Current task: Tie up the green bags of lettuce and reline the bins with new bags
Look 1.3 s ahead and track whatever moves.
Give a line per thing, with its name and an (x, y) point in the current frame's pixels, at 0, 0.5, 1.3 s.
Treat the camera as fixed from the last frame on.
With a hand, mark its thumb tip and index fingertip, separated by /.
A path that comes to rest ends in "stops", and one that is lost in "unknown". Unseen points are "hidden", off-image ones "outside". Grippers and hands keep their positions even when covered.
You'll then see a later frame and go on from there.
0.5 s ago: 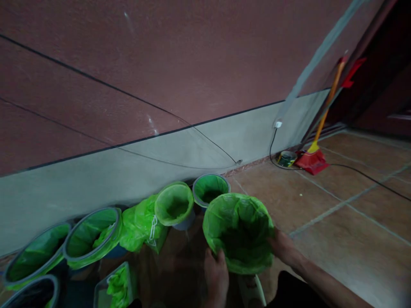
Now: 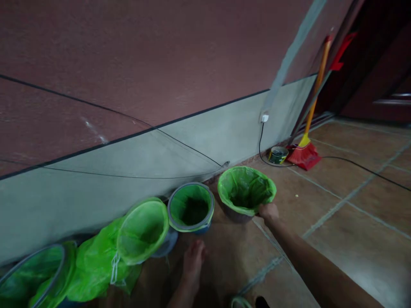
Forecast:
left hand: (203, 242)/(203, 242) (190, 221)/(192, 225) (167, 239)/(172, 243)

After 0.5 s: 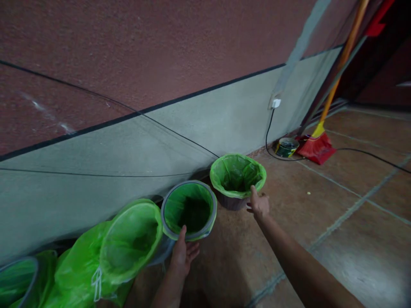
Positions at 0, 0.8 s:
left hand: (186, 229)/(189, 232) (159, 251)/(166, 254)

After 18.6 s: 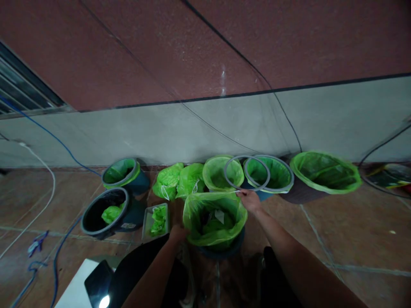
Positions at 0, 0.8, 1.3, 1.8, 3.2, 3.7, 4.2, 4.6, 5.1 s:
right hand: (237, 192)/(235, 196) (235, 180)/(225, 186) (203, 203)/(208, 213) (227, 182)/(228, 187) (223, 197)/(222, 199) (219, 203)/(218, 204) (233, 201)/(232, 204) (225, 196)/(227, 204) (223, 188)/(223, 199)

